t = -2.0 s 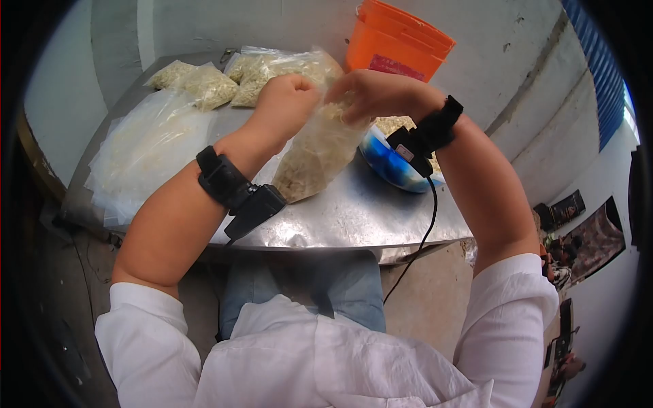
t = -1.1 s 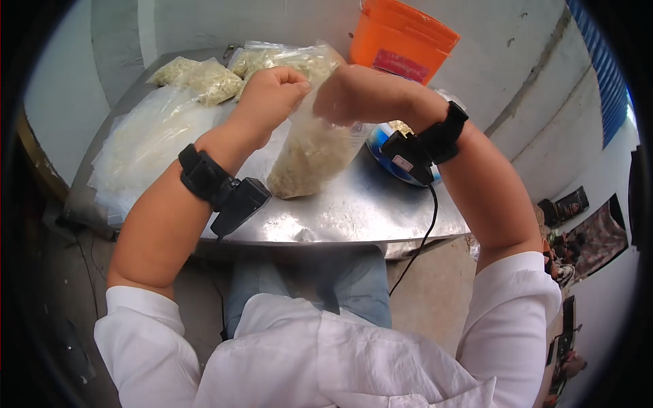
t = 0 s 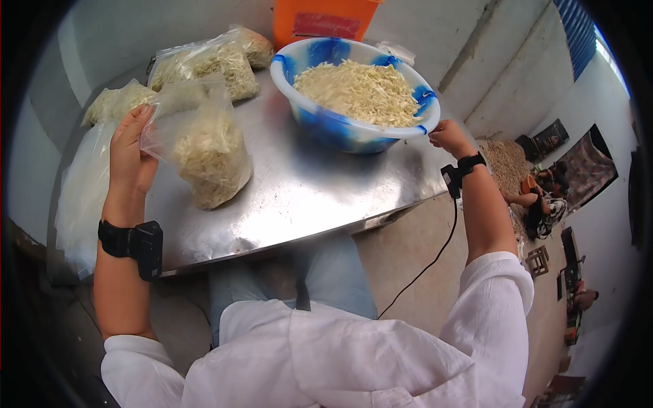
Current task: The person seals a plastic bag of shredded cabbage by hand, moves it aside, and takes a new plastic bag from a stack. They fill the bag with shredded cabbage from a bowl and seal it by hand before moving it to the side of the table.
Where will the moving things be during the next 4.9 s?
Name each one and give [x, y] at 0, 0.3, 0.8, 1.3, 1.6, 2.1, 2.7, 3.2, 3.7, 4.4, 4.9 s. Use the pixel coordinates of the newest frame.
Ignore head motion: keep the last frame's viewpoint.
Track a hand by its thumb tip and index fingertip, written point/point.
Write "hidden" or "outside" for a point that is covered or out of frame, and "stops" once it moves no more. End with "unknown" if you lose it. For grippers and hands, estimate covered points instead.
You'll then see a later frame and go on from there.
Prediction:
clear zip bag of shredded cabbage: [207, 145] [209, 145] [209, 146] [211, 147] [210, 149] [207, 147] [208, 145] [207, 146] [197, 143] stops
left hand: [147, 107]/[150, 103] [153, 113]/[155, 108] [155, 113]/[157, 109] [161, 101]/[166, 92] [157, 112]/[161, 104] [153, 121]/[156, 112] [154, 121]/[158, 111] [152, 123]/[156, 113] [153, 120]/[156, 113] stops
right hand: [430, 138]/[427, 134] [410, 132]/[406, 119] [400, 136]/[395, 115] [461, 95]/[462, 98] [388, 84]/[384, 75] [456, 111]/[454, 108] [435, 157]/[437, 154] [385, 71]/[373, 59] [340, 76]/[347, 60] [334, 100]/[325, 90] [334, 81]/[327, 70]

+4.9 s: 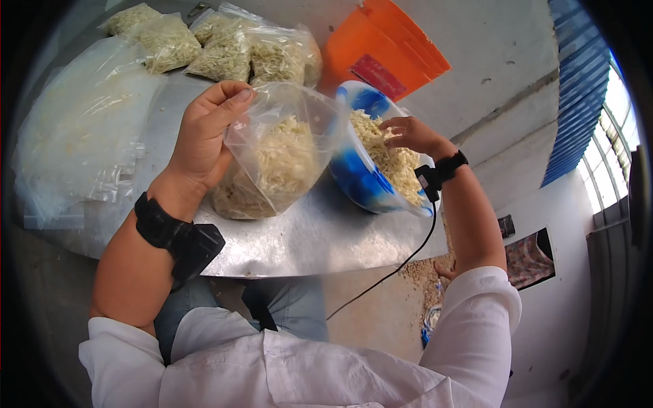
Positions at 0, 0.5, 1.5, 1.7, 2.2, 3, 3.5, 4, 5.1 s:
clear zip bag of shredded cabbage: [276, 155] [279, 153] [289, 168] [301, 180] [296, 173] [278, 173] [278, 175] [273, 162] [268, 160]
handful of shredded cabbage: hidden hidden hidden [419, 157] [460, 126] [311, 126] hidden hidden hidden
left hand: [246, 94]/[251, 88] [246, 97]/[250, 92] [297, 98]/[290, 98] [313, 104]/[302, 102] [317, 90]/[304, 95] [302, 82]/[298, 88] [303, 84]/[296, 92] [284, 69]/[272, 74] [269, 61]/[259, 64]
right hand: [386, 145]/[381, 129] [344, 132]/[341, 121] [409, 166]/[404, 148] [425, 166]/[420, 149] [454, 132]/[451, 113] [319, 151]/[287, 110] [306, 130]/[287, 125] [388, 88]/[376, 85] [347, 267]/[347, 263]

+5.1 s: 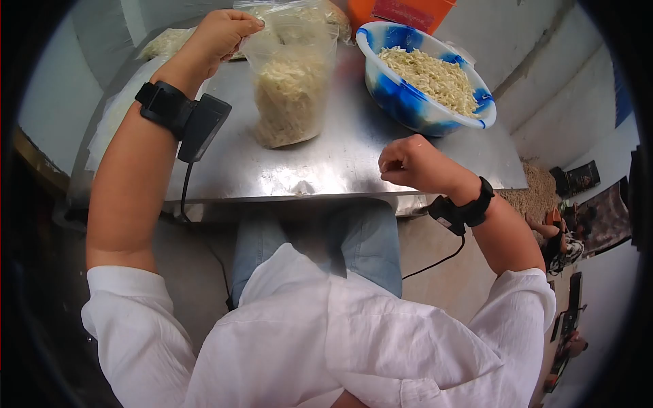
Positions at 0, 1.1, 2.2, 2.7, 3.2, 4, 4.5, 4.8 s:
clear zip bag of shredded cabbage: [292, 90] [290, 86] [303, 83] stops
left hand: [262, 22]/[260, 27] [250, 22]/[250, 29] [245, 64]/[247, 61] [293, 35]/[286, 33] [292, 14]/[319, 11] [272, 28]/[299, 27] [276, 31]/[295, 34] [275, 36]/[295, 41]
right hand: [389, 176]/[388, 172] [302, 51]/[301, 47] [297, 23]/[282, 21] outside/[291, 10] outside/[292, 7] outside/[291, 0] stops

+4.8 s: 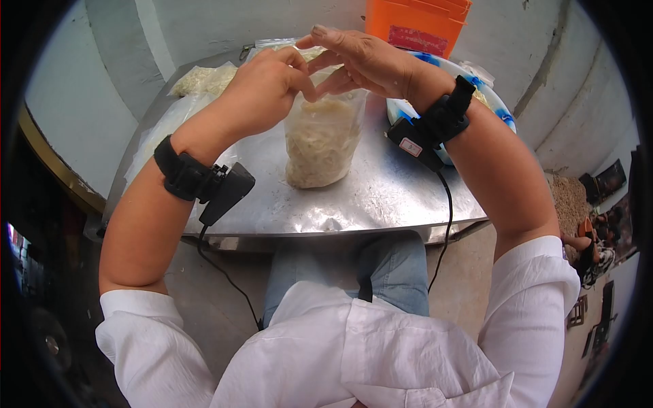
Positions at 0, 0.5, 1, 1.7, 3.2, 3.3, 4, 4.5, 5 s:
left hand: [293, 88]/[311, 92] [289, 90]/[314, 95] [289, 90]/[306, 98] [273, 114]/[279, 96] [272, 103]/[273, 80] [270, 104]/[271, 91] [269, 109]/[273, 105] [265, 113]/[268, 105] [324, 100]/[324, 66]
right hand: [320, 32]/[303, 49] [321, 29]/[303, 49] [321, 27]/[302, 50] [384, 66]/[365, 49] [379, 97]/[377, 88] [380, 101]/[376, 91] [380, 103]/[373, 101] [378, 104]/[373, 104] [375, 107]/[371, 105]

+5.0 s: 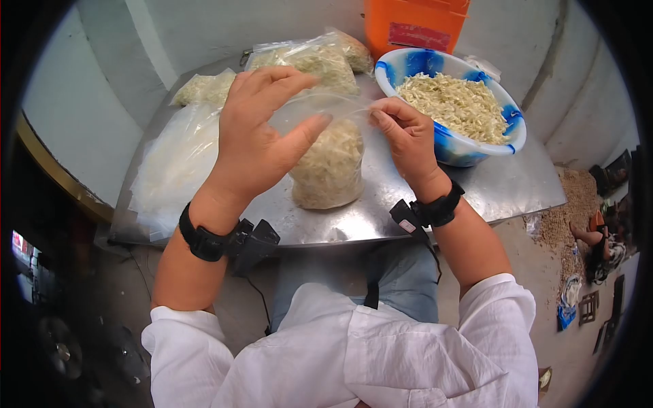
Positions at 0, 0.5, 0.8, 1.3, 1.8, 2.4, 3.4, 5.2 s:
clear zip bag of shredded cabbage: [326, 156] [349, 161] [349, 158] [372, 159] [383, 160] [377, 156] stops
left hand: [315, 113]/[312, 75] [361, 110]/[355, 105] [361, 109]/[358, 103] [367, 110]/[362, 101] [377, 112]/[373, 104] [357, 112]/[349, 106] [347, 117]/[339, 110] [336, 118]/[335, 113]
right hand: [374, 114]/[370, 111] [384, 116]/[379, 111] [381, 110]/[364, 120] [387, 111]/[368, 126] stops

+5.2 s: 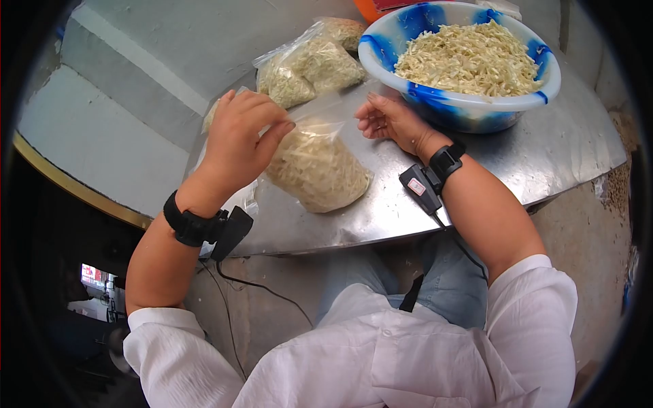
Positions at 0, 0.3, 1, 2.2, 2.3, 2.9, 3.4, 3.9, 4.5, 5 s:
left hand: [285, 127]/[280, 122] [292, 128]/[283, 118] [280, 133]/[275, 118] [280, 133]/[274, 128] [280, 133]/[274, 127] [284, 134]/[280, 126] [282, 133]/[276, 123] [272, 139]/[268, 131] [266, 140]/[261, 128] [267, 140]/[262, 136]

